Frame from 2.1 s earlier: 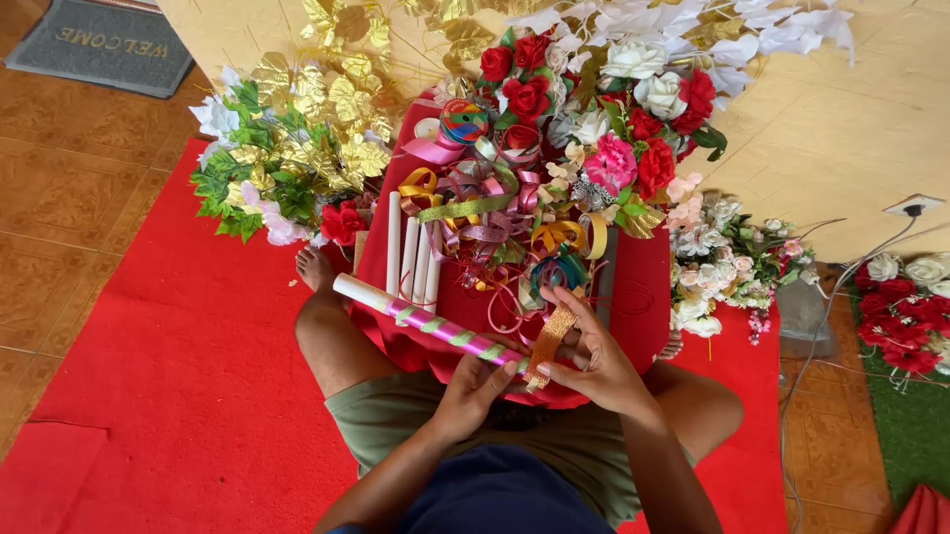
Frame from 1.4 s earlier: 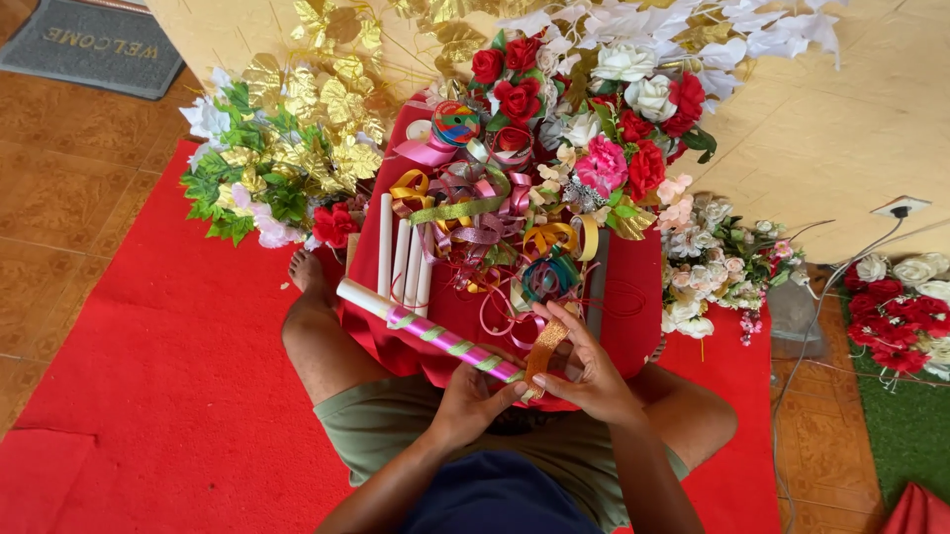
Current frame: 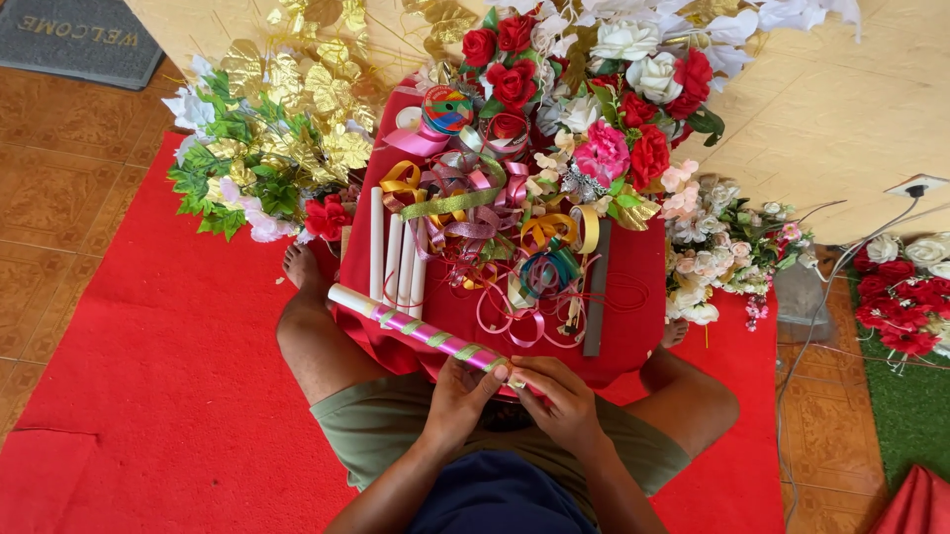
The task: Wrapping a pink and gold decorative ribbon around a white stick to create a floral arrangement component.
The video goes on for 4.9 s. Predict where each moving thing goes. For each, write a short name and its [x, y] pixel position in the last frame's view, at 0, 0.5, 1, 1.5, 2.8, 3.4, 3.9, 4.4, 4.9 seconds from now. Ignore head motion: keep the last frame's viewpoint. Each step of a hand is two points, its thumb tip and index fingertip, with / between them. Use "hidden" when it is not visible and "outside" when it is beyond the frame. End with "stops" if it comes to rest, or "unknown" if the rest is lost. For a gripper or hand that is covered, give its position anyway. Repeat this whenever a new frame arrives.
white stick wrapped in pink and green ribbon: [426, 334] [419, 337] [417, 339] [419, 337] [428, 333] [417, 339] [408, 338] [409, 352] [423, 359]
orange-gold glitter ribbon strip: [522, 389] [521, 389] [522, 388] [523, 388] [523, 381] [520, 372] [502, 389] [517, 390] [534, 391]
left hand: [504, 368]/[495, 358] [497, 367]/[497, 361] [498, 376]/[496, 356] [504, 375]/[502, 366] [503, 371]/[502, 356] [497, 364]/[494, 350] [493, 358]/[490, 341] [495, 365]/[493, 348] [513, 377]/[516, 357]
right hand: [515, 387]/[512, 371] [511, 391]/[514, 373] [511, 392]/[516, 372] [510, 392]/[516, 372] [510, 391]/[532, 353] [505, 374]/[504, 368] [501, 392]/[495, 394] [520, 402]/[513, 407] [541, 406]/[527, 401]

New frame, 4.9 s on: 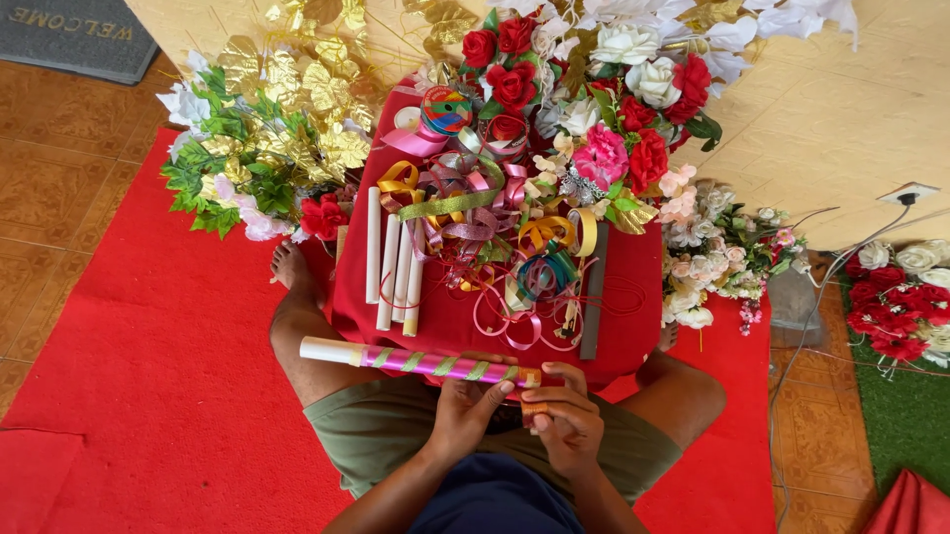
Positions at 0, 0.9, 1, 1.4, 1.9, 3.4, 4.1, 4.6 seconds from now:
white stick wrapped in pink and green ribbon: [420, 363] [420, 369] [417, 372] [423, 365] [416, 373] [417, 430] [432, 387] [431, 413]
orange-gold glitter ribbon strip: [531, 398] [538, 354] [535, 351] [535, 352] [528, 358] [526, 368] [539, 373] [542, 373]
left hand: [510, 382]/[514, 362] [516, 384]/[516, 360] [514, 384]/[508, 364] [516, 381]/[510, 364] [512, 382]/[507, 366] [515, 401]/[516, 390] [506, 404]/[503, 366] [511, 402]/[505, 377]
right hand: [538, 412]/[524, 407] [540, 378]/[534, 358] [538, 378]/[532, 358] [538, 379]/[533, 358] [532, 380]/[526, 359] [533, 371]/[530, 350] [539, 385]/[537, 369] [545, 381]/[537, 356]

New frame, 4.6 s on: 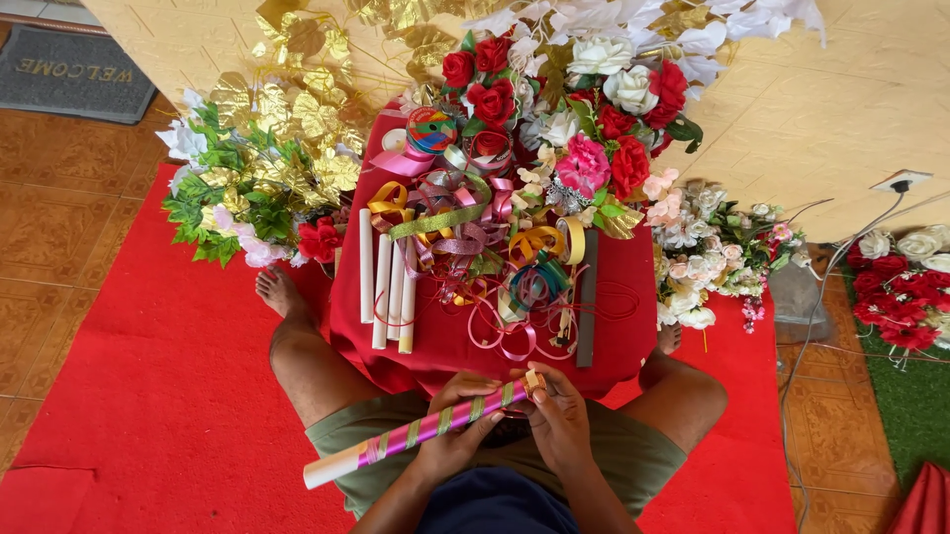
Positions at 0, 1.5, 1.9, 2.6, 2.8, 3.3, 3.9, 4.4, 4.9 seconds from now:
white stick wrapped in pink and green ribbon: [423, 429] [452, 464] [459, 465] [450, 455] [441, 445] [464, 449] [472, 390] [466, 377] [486, 369]
orange-gold glitter ribbon strip: [533, 383] [532, 389] [532, 385] [532, 375] [529, 370] [523, 364] [452, 298] [437, 295] [456, 302]
left hand: [501, 414]/[493, 389] [508, 431]/[517, 409] [506, 424]/[521, 408] [513, 420]/[510, 398] [509, 412]/[501, 389] [506, 416]/[506, 394] [459, 342]/[469, 333] [449, 334]/[458, 324] [433, 333]/[435, 300]
right hand: [536, 391]/[528, 366] [538, 376]/[526, 367] [536, 373]/[525, 366] [539, 374]/[522, 376] [551, 374]/[518, 353] [520, 397]/[505, 387] [507, 437]/[457, 441] [493, 453]/[474, 463] [506, 439]/[507, 446]

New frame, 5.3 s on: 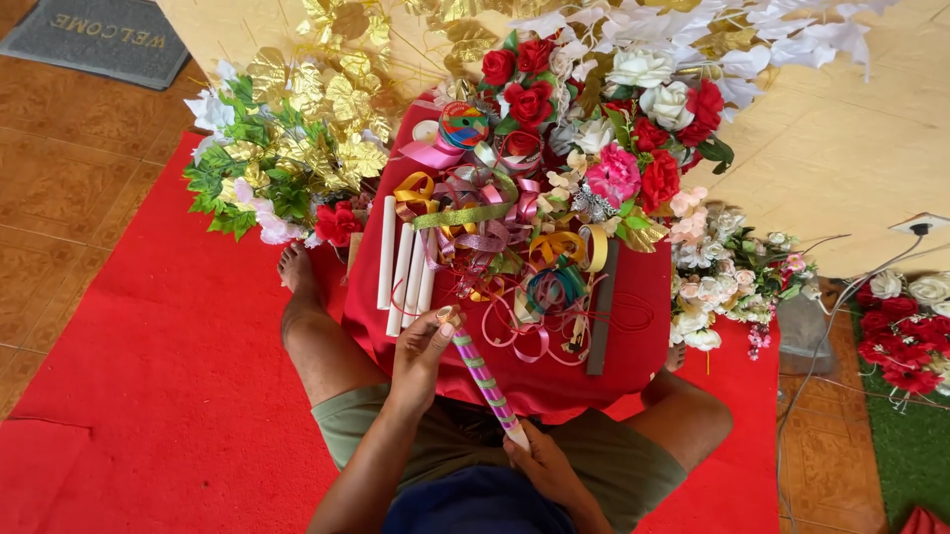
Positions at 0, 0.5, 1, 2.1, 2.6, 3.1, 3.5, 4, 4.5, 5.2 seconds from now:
white stick wrapped in pink and green ribbon: [484, 378] [484, 384] [485, 386] [486, 386] [493, 360] [485, 347] [468, 346] [408, 332] [424, 317] [513, 226]
orange-gold glitter ribbon strip: [450, 317] [440, 324] [435, 328] [437, 330] [450, 293] [471, 268] [461, 259] [368, 259] [394, 241] [526, 156]
left hand: [450, 329]/[453, 312] [438, 337]/[449, 315] [423, 337]/[431, 321] [431, 344]/[441, 315] [436, 342]/[442, 304] [508, 393]/[509, 370] [487, 386]/[490, 366] [438, 360]/[442, 344] [454, 349]/[455, 332] [526, 283]/[523, 279]
right hand: [506, 442]/[511, 450] [514, 447]/[511, 452] [530, 440]/[518, 450] [533, 438]/[530, 456] [522, 425]/[526, 414] [492, 432]/[491, 412] [496, 428]/[483, 404] [505, 345]/[503, 336] [505, 325]/[505, 323] [560, 283]/[552, 282]

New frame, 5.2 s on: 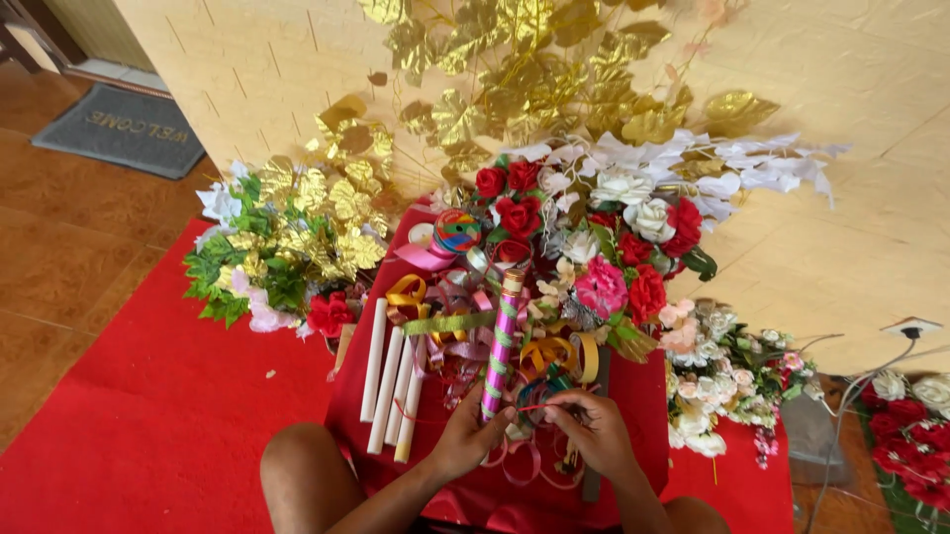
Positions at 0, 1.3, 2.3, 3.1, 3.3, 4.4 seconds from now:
white stick wrapped in pink and green ribbon: [500, 349] [521, 286] [486, 290] [581, 427] [562, 396] [556, 391]
orange-gold glitter ribbon strip: [514, 280] [533, 189] [420, 216] hidden hidden [501, 458]
left hand: [513, 410]/[510, 404] [538, 334]/[538, 326] [528, 328]/[535, 312] [535, 350]/[553, 337] [579, 414]/[594, 379] [580, 393]/[585, 355]
right hand: [549, 409]/[541, 405] [610, 419]/[601, 404] [587, 345]/[586, 356] [648, 364]/[633, 356] [627, 352]/[618, 353] [580, 357]/[584, 340]

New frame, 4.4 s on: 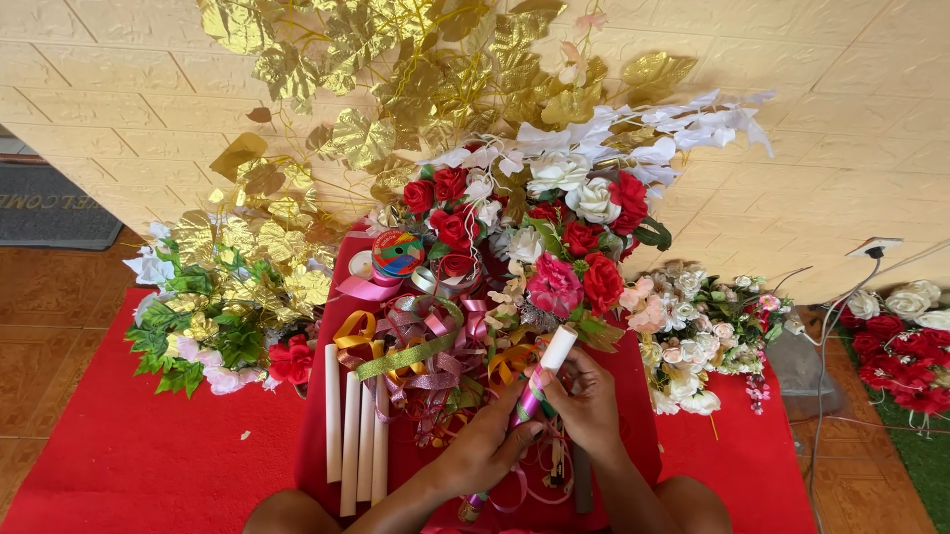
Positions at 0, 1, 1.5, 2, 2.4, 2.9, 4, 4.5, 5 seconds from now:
white stick wrapped in pink and green ribbon: [518, 421] [477, 386] [478, 383] [474, 382] [480, 379] [499, 395] [476, 391] [489, 407] [494, 401]
orange-gold glitter ribbon strip: [469, 512] [460, 483] [447, 472] [435, 474] [455, 476] [478, 477] [450, 481] [429, 482] hidden
left hand: [539, 424]/[541, 376] [498, 378]/[497, 345] [508, 387]/[499, 348] [501, 394]/[497, 356] [510, 392]/[500, 356] [507, 389]/[514, 359] [495, 374]/[493, 347] [511, 408]/[515, 369] [515, 402]/[516, 381]
right hand: [539, 376]/[541, 355] [502, 403]/[496, 403] [507, 408]/[502, 390] [514, 383]/[512, 343] [547, 366]/[541, 354] [553, 404]/[548, 390] [509, 400]/[508, 389] [528, 385]/[521, 368] [536, 377]/[541, 346]

